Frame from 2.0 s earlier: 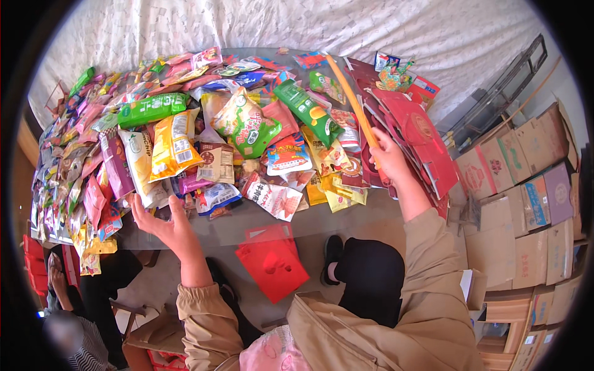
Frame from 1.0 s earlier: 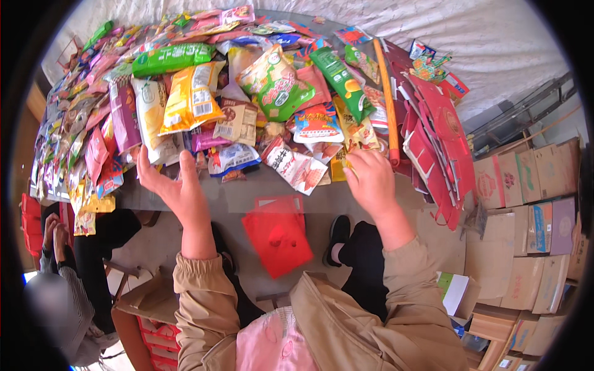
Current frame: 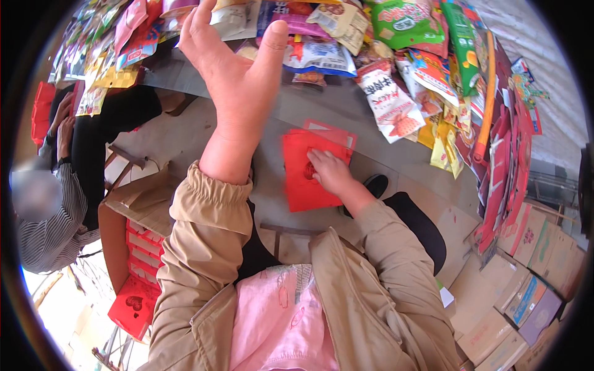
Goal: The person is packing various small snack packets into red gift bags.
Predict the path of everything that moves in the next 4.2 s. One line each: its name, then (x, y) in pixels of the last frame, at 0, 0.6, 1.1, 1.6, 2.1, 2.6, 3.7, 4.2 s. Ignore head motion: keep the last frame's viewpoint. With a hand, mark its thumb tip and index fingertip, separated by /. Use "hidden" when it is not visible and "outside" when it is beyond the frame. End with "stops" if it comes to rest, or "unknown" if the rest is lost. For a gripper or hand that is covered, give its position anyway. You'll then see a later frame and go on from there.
red gift bag with heart print: (311, 173) (311, 173) (314, 197) (393, 117) (351, 116) (317, 191) (388, 172) (378, 138)
left hand: (284, 27)/outside (260, 29)/(192, 5) (253, 25)/(189, 1) (232, 36)/(274, 40) (264, 54)/(282, 69) (322, 153)/(305, 168) (213, 82)/(298, 97) (233, 78)/(299, 75)
right hand: (315, 176)/(309, 155) (310, 155)/(301, 133) (342, 204)/(341, 200) (454, 172)/(467, 138) (430, 164)/(431, 123) (447, 186)/(438, 159) (462, 206)/(462, 179) (473, 198)/(467, 170)

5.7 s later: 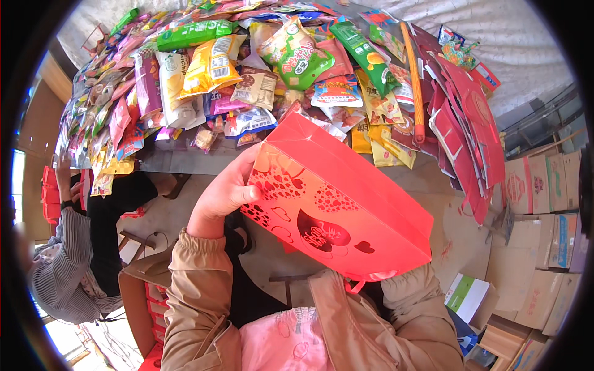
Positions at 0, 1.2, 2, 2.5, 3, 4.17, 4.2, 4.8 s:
red gift bag with heart print: (336, 202) (297, 225) (294, 217) (300, 215) (300, 212) (299, 214) (300, 213) (275, 215)
white and red beef snack packet: (323, 125) (323, 125) (323, 125) (327, 103) (366, 103) (384, 121) stops
blue, orange and white snack packet: (336, 92) (336, 92) (336, 92) (341, 89) (348, 90) (334, 97) stops
small clear-wrapped pastry: hidden (288, 101) (288, 101) (288, 101) (288, 101) (280, 137) (280, 139) (271, 215)
left hand: (261, 193)/(283, 143) (187, 189)/(224, 163) (264, 224)/(261, 213) (266, 221)/(261, 213) (265, 217)/(260, 213) (263, 215)/(263, 209) (262, 215)/(263, 209) (261, 211)/(257, 211)

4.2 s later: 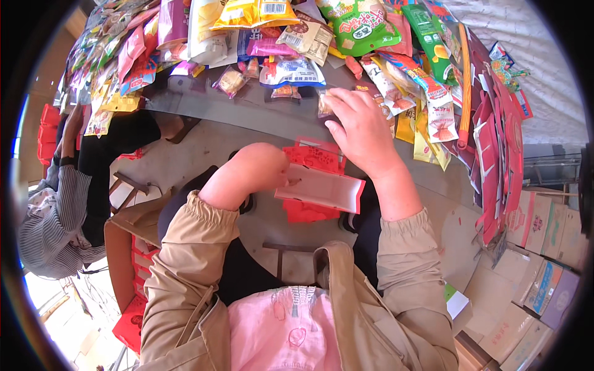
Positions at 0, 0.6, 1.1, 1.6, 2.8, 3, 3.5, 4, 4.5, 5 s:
red gift bag with heart print: (319, 186) (292, 182) (313, 186) (318, 182) (304, 181) (305, 178) (316, 187) (318, 188) (307, 189) (305, 191)
small clear-wrapped pastry: (327, 102) (298, 187) (290, 180) (290, 182) (293, 183) (290, 183) (286, 186) hidden hidden hidden
blue and white snack pouch: (292, 72) (292, 72) (292, 72) (318, 66) (316, 76) stops
small orange wrapped snack: (286, 92) (286, 92) (283, 94) hidden (334, 100) stops
magenta snack packet: (268, 45) (268, 45) (268, 45) (268, 45) (317, 183) (317, 182) (300, 191) (299, 191) hidden hidden
yellow chip bag: (255, 11) (255, 11) (255, 11) (255, 11) (255, 11) (255, 11) (255, 11) outside (338, 183) (303, 189)
right hand: (330, 125)/(328, 100) (308, 193)/(301, 176) (288, 136)/(277, 112) (312, 108)/(307, 89) (318, 183)/(319, 173) (323, 180)/(326, 174) (315, 109)/(319, 87) (337, 6)/(347, 5) (403, 172)/(405, 177) (334, 191)/(338, 194)

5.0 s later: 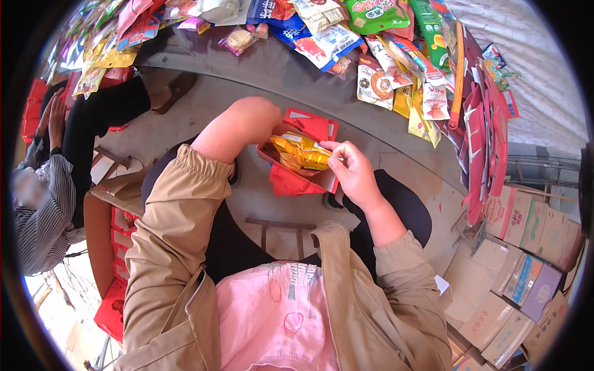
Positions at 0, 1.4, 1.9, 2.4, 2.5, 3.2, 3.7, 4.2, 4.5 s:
yellow chip bag: (301, 153) (295, 159) (289, 157) (294, 158) stops
white and brown doughnut-print packet: (375, 83) (375, 83) (375, 83) (375, 83) (375, 83) (374, 82) (369, 122) (331, 166) (322, 170)
left hand: (265, 137)/(267, 134) (268, 147)/(271, 141) (268, 143)/(268, 141) (265, 140)/(262, 138) (267, 138)/(264, 135) (272, 154)/(271, 145) (271, 152)/(268, 146) (275, 146)/(271, 141) (272, 151)/(267, 143)
right hand: (330, 158)/(334, 162) (311, 166)/(313, 164) (304, 161)/(302, 158) (340, 166)/(346, 163) (342, 162)/(346, 160) (364, 113)/(373, 87) (373, 145)/(374, 128) (340, 176)/(338, 164) (408, 123)/(412, 110)

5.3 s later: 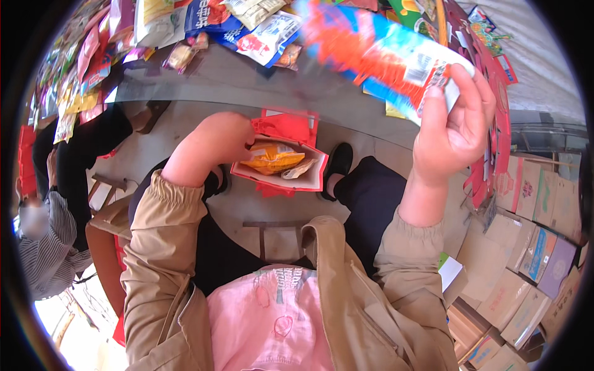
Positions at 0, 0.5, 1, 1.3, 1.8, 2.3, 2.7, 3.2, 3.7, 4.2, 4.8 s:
blue, orange and white snack packet: (385, 58) (302, 146) (280, 147) (289, 147) (291, 149) (297, 151) (298, 152) (297, 149) stops
clear packet with yellow cake: hidden (365, 27) (365, 27) (365, 27) (365, 27) (365, 27) (365, 27) (374, 35) (333, 79) (296, 172) (295, 173)
right hand: (429, 87)/(447, 64) (351, 154)/(331, 141) (308, 168)/(300, 159) (324, 170)/(315, 162) (320, 164)/(316, 160) (309, 134)/(303, 119) (319, 96)/(319, 73) (392, 59)/(396, 37) (371, 86)/(366, 71) (318, 168)/(308, 163) (323, 173)/(324, 166)

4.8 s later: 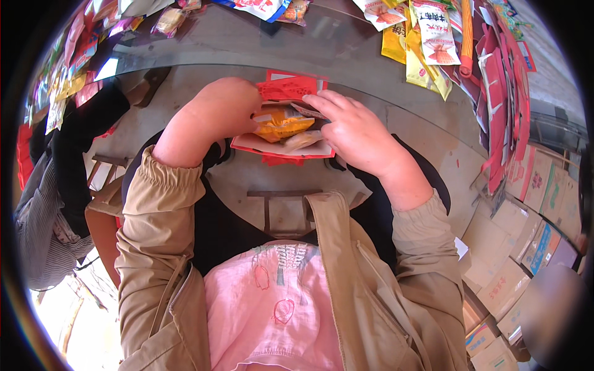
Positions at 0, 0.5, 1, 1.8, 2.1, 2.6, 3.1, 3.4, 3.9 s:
red gift bag with heart print: (284, 129) (288, 129) (292, 133) (277, 133) (277, 138) (271, 140) (287, 133) (293, 130) (296, 130)
left hand: (248, 124)/(243, 119) (262, 140)/(264, 122) (276, 135)/(290, 120) (306, 139)/(310, 127) (305, 135)/(308, 125) (301, 114)/(306, 108) (277, 163)/(283, 155) (268, 153)/(271, 148) (278, 153)/(286, 148)
right hand: (334, 141)/(334, 134) (320, 144)/(314, 129) (322, 139)/(320, 133) (320, 144)/(311, 129) (316, 148)/(306, 135) (315, 141)/(307, 128) (312, 143)/(308, 135) (314, 134)/(313, 131) (314, 138)/(312, 130)

